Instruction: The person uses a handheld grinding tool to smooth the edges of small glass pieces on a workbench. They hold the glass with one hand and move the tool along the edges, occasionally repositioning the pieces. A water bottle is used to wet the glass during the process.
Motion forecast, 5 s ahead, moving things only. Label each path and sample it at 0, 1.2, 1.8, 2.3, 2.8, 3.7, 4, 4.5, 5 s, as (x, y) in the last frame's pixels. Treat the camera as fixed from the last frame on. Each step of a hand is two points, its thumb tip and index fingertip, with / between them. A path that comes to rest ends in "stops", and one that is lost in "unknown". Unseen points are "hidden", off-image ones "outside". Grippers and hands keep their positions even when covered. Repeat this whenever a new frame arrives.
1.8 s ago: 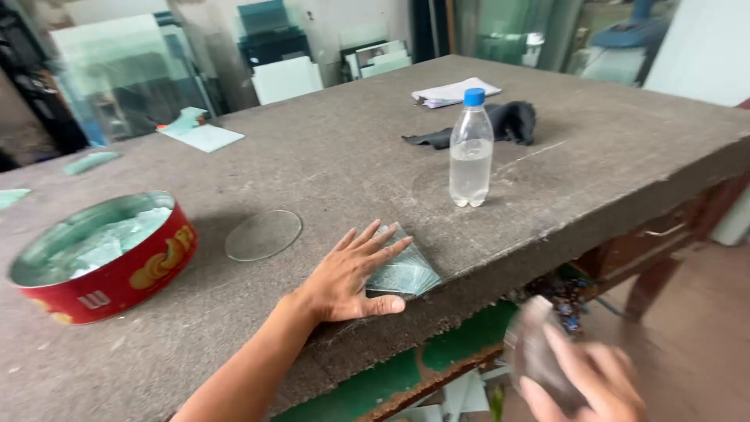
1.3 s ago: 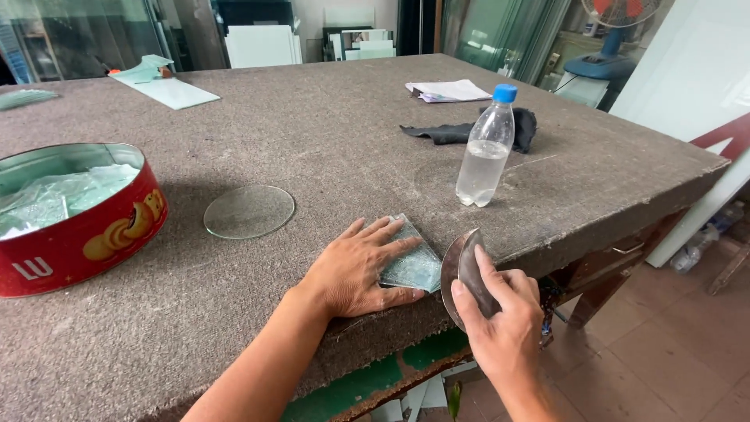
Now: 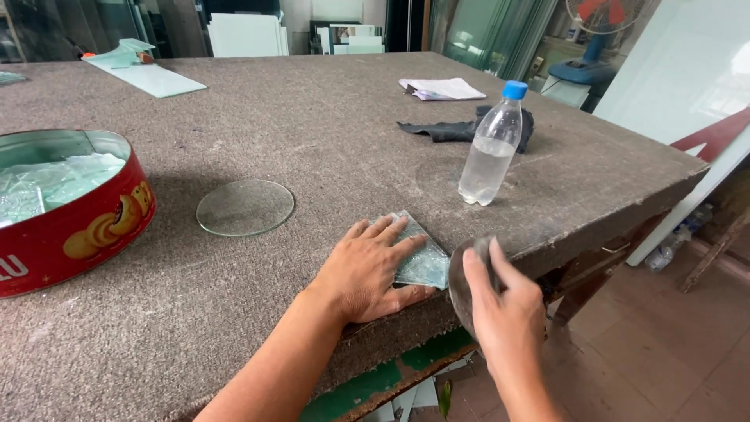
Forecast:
round dark grinding disc: (476, 288) (475, 283) (475, 281) (466, 262) (477, 292) (478, 285) (476, 291) (484, 274) (502, 298)
right hand: (469, 253)/(493, 242) (469, 244)/(487, 235) (458, 237)/(473, 236) (456, 232)/(473, 231) (474, 264)/(499, 247) (473, 244)/(499, 243) (469, 258)/(493, 258) (475, 242)/(501, 243) (498, 259)/(527, 255)

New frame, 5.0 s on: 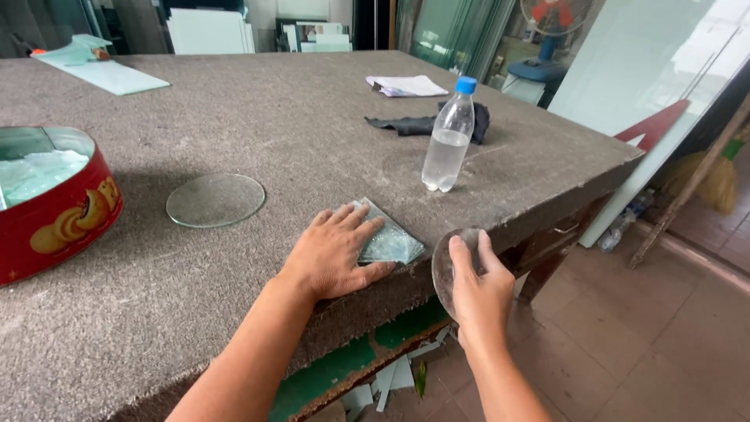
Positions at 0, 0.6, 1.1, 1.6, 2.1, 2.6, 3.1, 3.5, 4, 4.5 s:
round dark grinding disc: (459, 272) (439, 269) (442, 268) (443, 269) (473, 261) (441, 279) (444, 279) (457, 277) (448, 274) (436, 266)
left hand: (394, 264)/(383, 219) (392, 266)/(383, 221) (392, 266)/(381, 219) (389, 265)/(382, 222) (394, 266)/(383, 219) (388, 278)/(381, 227) stops
right hand: (454, 236)/(481, 234) (436, 231)/(466, 232) (436, 233)/(466, 235) (437, 229)/(466, 233) (467, 231)/(502, 226) (439, 251)/(476, 251) (449, 249)/(480, 250) (456, 246)/(484, 257) (445, 247)/(481, 248) (437, 246)/(461, 229)

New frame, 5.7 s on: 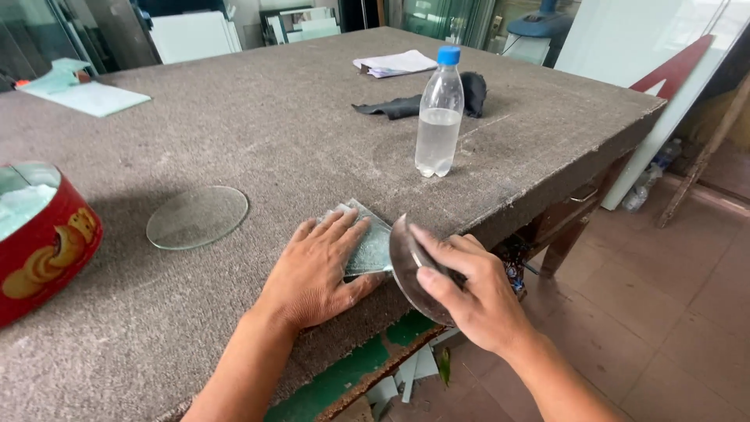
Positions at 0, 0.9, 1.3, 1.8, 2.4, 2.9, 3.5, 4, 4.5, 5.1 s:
round dark grinding disc: (421, 272) (425, 263) (451, 246) (436, 256) (432, 268) (456, 246) (438, 272) (436, 270) (445, 259) (445, 261)
right hand: (423, 266)/(414, 228) (413, 248)/(408, 218) (444, 226)/(455, 198) (426, 241)/(446, 215) (423, 251)/(448, 226) (444, 229)/(473, 208) (425, 254)/(461, 229) (421, 246)/(464, 231) (425, 235)/(470, 221) (437, 232)/(475, 220)

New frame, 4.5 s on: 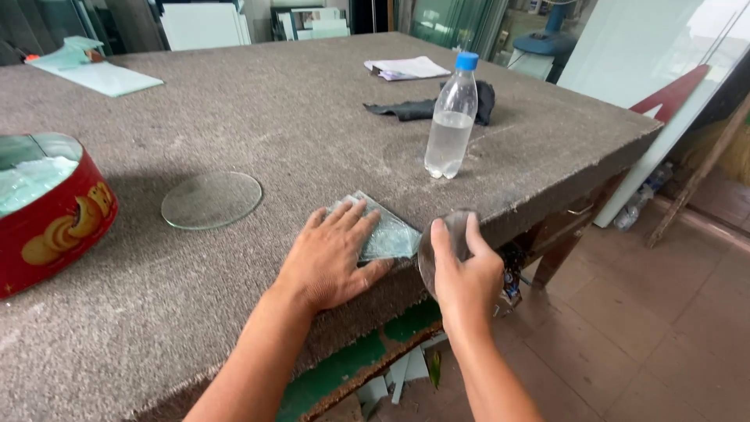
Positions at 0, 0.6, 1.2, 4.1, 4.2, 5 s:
fan-shaped textured glass piece: (380, 233) (378, 235) (381, 231) (348, 239) stops
round dark grinding disc: (449, 254) (449, 257) (448, 276) (449, 361) (426, 349) (362, 306)
left hand: (391, 262)/(377, 210) (390, 262)/(376, 211) (391, 261)/(379, 209) (339, 231)/(344, 208) stops
right hand: (433, 230)/(474, 221) (443, 228)/(479, 220) (437, 250)/(475, 238) (440, 326)/(428, 319) (427, 343)/(422, 307) (378, 300)/(369, 257)

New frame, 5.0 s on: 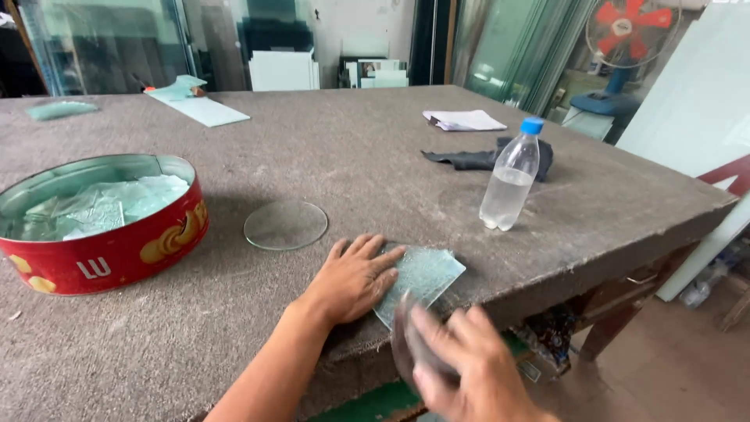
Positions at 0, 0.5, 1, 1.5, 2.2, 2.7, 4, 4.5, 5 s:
round dark grinding disc: (420, 347) (415, 357) (451, 307) (466, 297) (458, 306) (428, 361) (433, 336) (443, 343) (439, 316)
right hand: (437, 343)/(430, 299) (433, 334)/(429, 325) (452, 314)/(459, 277) (446, 320)/(442, 282) (447, 330)/(444, 283) (447, 346)/(434, 294) (448, 346)/(445, 298) (454, 319)/(444, 297) (446, 326)/(452, 283)

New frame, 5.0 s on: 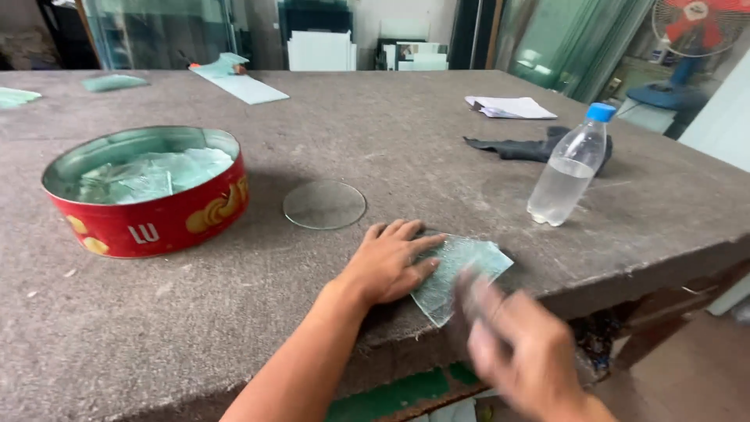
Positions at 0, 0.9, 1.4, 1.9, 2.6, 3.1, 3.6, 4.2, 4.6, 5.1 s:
fan-shaped textured glass piece: (451, 270) (455, 273) (437, 271) (447, 275) (397, 269) (400, 287) (396, 284) (398, 283) (398, 284) (398, 292)
round dark grinding disc: (478, 314) (486, 323) (507, 281) (565, 339) (540, 412) (467, 374) (452, 350) (474, 335) (480, 336) (464, 351)
left hand: (438, 268)/(444, 242) (438, 265)/(445, 240) (436, 268)/(443, 242) (445, 268)/(442, 243) (437, 240)/(371, 228) (425, 254)/(371, 236) (422, 255)/(386, 237) (422, 258)/(389, 236) (422, 259)/(391, 234) (425, 266)/(403, 232)
right hand: (486, 326)/(495, 282) (498, 313)/(493, 273) (502, 295)/(512, 258) (569, 332)/(581, 292) (538, 420)/(543, 374) (468, 379)/(475, 320) (459, 352)/(472, 302) (464, 344)/(476, 296) (467, 341)/(476, 298) (469, 364)/(479, 312)

